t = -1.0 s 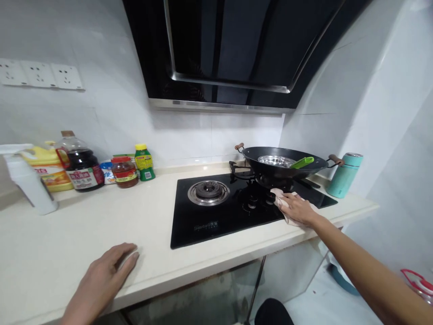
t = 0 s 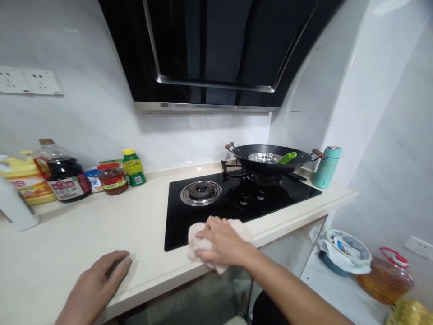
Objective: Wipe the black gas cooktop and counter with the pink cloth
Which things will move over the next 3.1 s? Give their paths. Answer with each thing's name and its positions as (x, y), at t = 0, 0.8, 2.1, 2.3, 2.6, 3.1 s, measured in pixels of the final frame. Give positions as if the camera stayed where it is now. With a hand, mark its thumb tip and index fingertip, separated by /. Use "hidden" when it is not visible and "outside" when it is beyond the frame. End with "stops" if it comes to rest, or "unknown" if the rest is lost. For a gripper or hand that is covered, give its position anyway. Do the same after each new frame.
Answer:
pink cloth with purple stripe: (216, 242) (338, 212) (157, 278) (160, 275) (175, 265) (223, 240)
left hand: (129, 262)/(129, 259) (130, 260)/(130, 259) (130, 267)/(135, 247) (153, 274)/(153, 242) (180, 262)/(176, 241) (238, 242)/(232, 226)
right hand: (197, 260)/(196, 240) (317, 203)/(320, 204) (120, 273)/(121, 259) (191, 222)/(185, 221) (239, 220)/(237, 219) (240, 223)/(238, 222)

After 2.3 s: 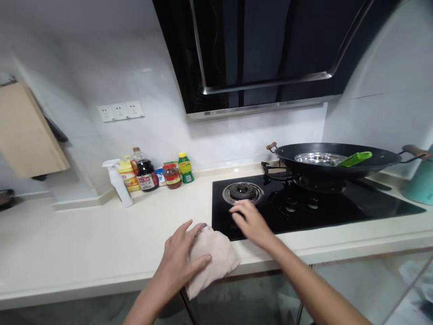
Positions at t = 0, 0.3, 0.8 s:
pink cloth with purple stripe: (210, 257) (222, 253) (267, 241)
left hand: (205, 255)/(204, 228) (225, 251)/(221, 232) (284, 247)/(276, 229)
right hand: (235, 217)/(229, 216) (285, 224)/(282, 223) (285, 227)/(283, 226)

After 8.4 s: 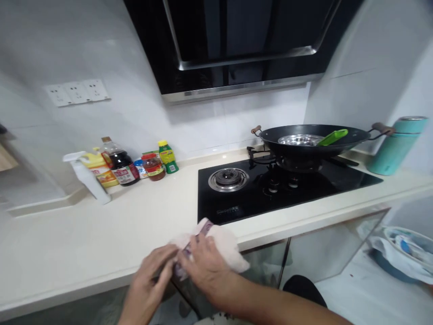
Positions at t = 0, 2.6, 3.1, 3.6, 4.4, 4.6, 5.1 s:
pink cloth with purple stripe: (208, 249) (233, 245) (284, 229) (258, 242) (253, 243) (284, 231) (248, 208)
right hand: (186, 265)/(179, 251) (217, 254)/(212, 239) (282, 225)/(275, 212) (240, 235)/(242, 226) (256, 248)/(241, 244) (287, 229)/(277, 214) (239, 211)/(238, 197)

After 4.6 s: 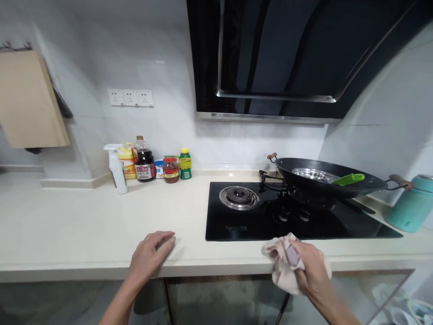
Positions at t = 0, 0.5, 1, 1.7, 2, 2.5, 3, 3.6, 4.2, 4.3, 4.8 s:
pink cloth with purple stripe: (292, 262) (257, 229) (197, 242) (189, 247) (197, 257) (212, 205) (234, 250) (228, 252) (127, 256) (129, 257) (233, 264)
left hand: (173, 240)/(174, 237) (171, 241)/(174, 239) (170, 238)/(171, 231) (199, 266)/(196, 234) (196, 258)/(200, 244) (231, 203)/(226, 198) (259, 268)/(257, 248) (247, 285)/(238, 244) (124, 280)/(129, 247) (132, 281)/(131, 250) (254, 300)/(238, 261)
right hand: (296, 260)/(287, 241) (248, 230)/(248, 216) (179, 254)/(175, 238) (239, 229)/(233, 227) (270, 230)/(264, 226) (270, 234)/(266, 230) (271, 235)/(267, 231) (273, 235)/(269, 233) (271, 238)/(267, 233) stops

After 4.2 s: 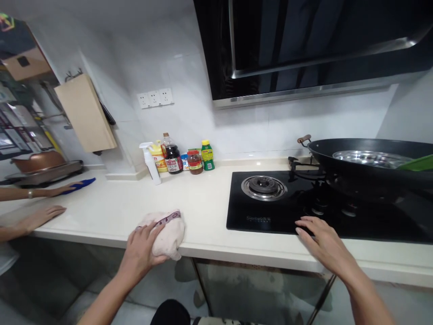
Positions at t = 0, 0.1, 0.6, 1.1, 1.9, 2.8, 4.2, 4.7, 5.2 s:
pink cloth with purple stripe: (162, 234) (164, 235) (254, 253) (217, 247) (178, 243) (211, 204) (223, 183) (216, 231) (239, 208)
left hand: (162, 252)/(163, 227) (168, 254)/(165, 230) (277, 290)/(260, 250) (221, 271)/(219, 246) (173, 254)/(178, 239) (230, 200)/(222, 192) (231, 180)/(232, 178) (226, 236)/(234, 224) (249, 202)/(248, 194)

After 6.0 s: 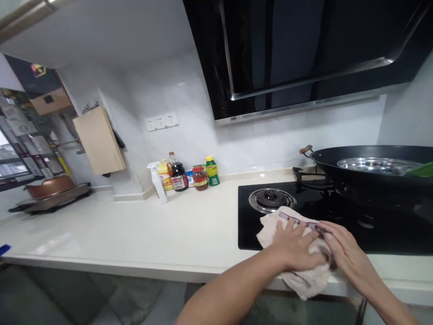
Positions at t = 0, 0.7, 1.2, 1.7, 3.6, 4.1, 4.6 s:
pink cloth with purple stripe: (298, 249) (297, 232) (279, 203) (268, 185) hidden (330, 201) hidden
left hand: (327, 261)/(317, 229) (234, 220)/(236, 216) (230, 222)/(233, 220) (226, 224)/(233, 221) (226, 216)/(227, 220) stops
right hand: (321, 237)/(311, 227) (287, 219)/(284, 214) unknown

